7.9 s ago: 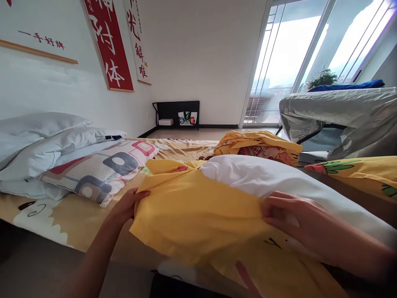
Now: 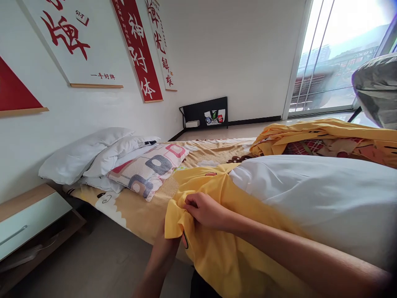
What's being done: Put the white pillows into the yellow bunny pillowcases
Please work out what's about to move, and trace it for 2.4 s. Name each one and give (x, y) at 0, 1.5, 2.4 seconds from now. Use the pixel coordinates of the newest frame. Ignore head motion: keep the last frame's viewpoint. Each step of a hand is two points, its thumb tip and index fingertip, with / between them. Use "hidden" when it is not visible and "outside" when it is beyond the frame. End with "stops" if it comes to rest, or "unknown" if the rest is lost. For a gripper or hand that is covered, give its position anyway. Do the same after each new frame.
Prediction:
left hand: (181, 218)/(182, 207) (179, 215)/(175, 198) (179, 217)/(181, 203)
right hand: (183, 207)/(193, 211) (177, 208)/(191, 213) (175, 210)/(188, 215)

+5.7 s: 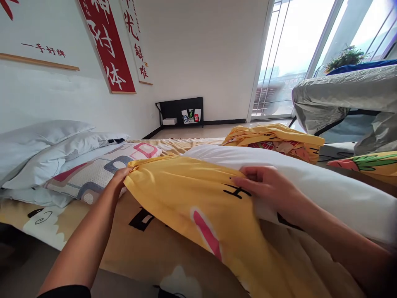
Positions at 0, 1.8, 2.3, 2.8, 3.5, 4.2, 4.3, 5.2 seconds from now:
yellow bunny pillowcase: (208, 207) (181, 232) (187, 227) (181, 230) (170, 239) (171, 235) (168, 239) (162, 158)
white pillow: (304, 182) (304, 182) (304, 182) (304, 182) (278, 214) (270, 213) (269, 214) (325, 206)
right hand: (229, 182)/(242, 192) (206, 207)/(221, 213) (211, 193)/(219, 194) (185, 189)/(189, 191) (176, 192)/(178, 197) (218, 181)/(218, 173) (218, 181)/(218, 176) (217, 169)/(210, 157)

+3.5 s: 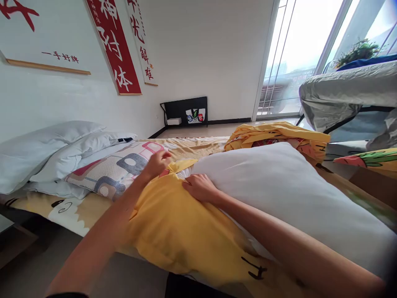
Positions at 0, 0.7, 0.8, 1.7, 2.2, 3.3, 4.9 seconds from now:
yellow bunny pillowcase: (180, 225) (181, 224) (178, 226) (173, 153) (163, 159) (162, 155) (186, 169)
white pillow: (279, 199) (274, 203) (274, 203) (324, 186) (306, 195) (291, 194) (256, 136)
left hand: (170, 161)/(171, 159) (188, 163)/(189, 161) (189, 159)/(190, 158) (194, 159)/(201, 154) (189, 181)/(197, 175) (204, 147)/(207, 145) (153, 118)/(150, 135)
right hand: (185, 184)/(187, 190) (224, 175)/(224, 168) (224, 175)/(224, 170) (224, 161)/(217, 151) (210, 153)/(193, 142) (232, 128)/(232, 130) (261, 122)/(242, 113)

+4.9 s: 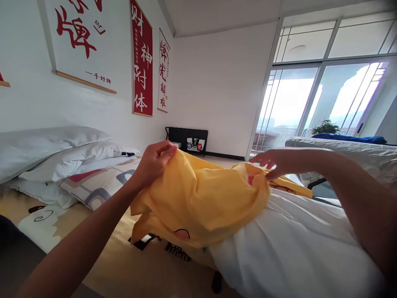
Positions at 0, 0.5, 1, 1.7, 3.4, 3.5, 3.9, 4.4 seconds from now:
yellow bunny pillowcase: (198, 199) (187, 209) (192, 200) (203, 180) (185, 193) (184, 196) (189, 194) (187, 193)
left hand: (180, 152)/(173, 163) (174, 170)/(174, 173) (162, 190)/(160, 186) (186, 164)/(188, 160) unknown
right hand: (258, 171)/(243, 160) (189, 178)/(194, 183) (208, 166)/(216, 167) (212, 157)/(206, 156) (174, 181)/(172, 181) (177, 180)/(178, 183) (175, 188)/(176, 190) (176, 176)/(173, 178)

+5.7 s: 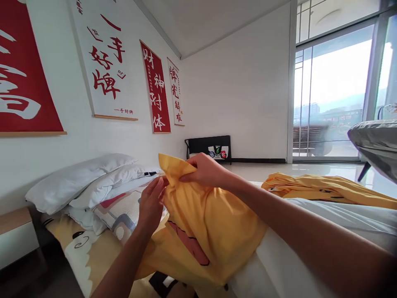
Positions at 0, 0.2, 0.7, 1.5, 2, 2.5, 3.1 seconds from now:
yellow bunny pillowcase: (208, 228) (210, 230) (204, 229) (207, 236) (206, 228) (202, 228) (205, 232)
left hand: (168, 183)/(171, 181) (172, 194)/(170, 203) (170, 214)/(165, 220) (176, 195)/(165, 203) (162, 177)/(160, 180) (160, 191)/(156, 193) (156, 193)/(155, 192)
right hand: (181, 182)/(185, 180) (185, 178)/(188, 180) (188, 174)/(192, 177) (210, 194)/(217, 194) (226, 183)/(244, 186) (237, 180)/(262, 180) (266, 192)/(278, 195)

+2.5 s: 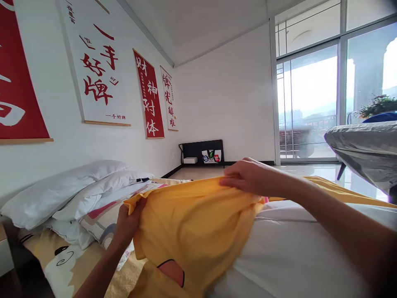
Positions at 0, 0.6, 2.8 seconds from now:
yellow bunny pillowcase: (189, 230) (192, 234) (198, 215)
white pillow: (292, 252) (292, 252) (334, 283)
left hand: (149, 197)/(146, 198) (146, 198)/(146, 198) (167, 188)/(166, 190)
right hand: (221, 182)/(243, 181) (243, 192)/(256, 195) (296, 221)/(296, 211)

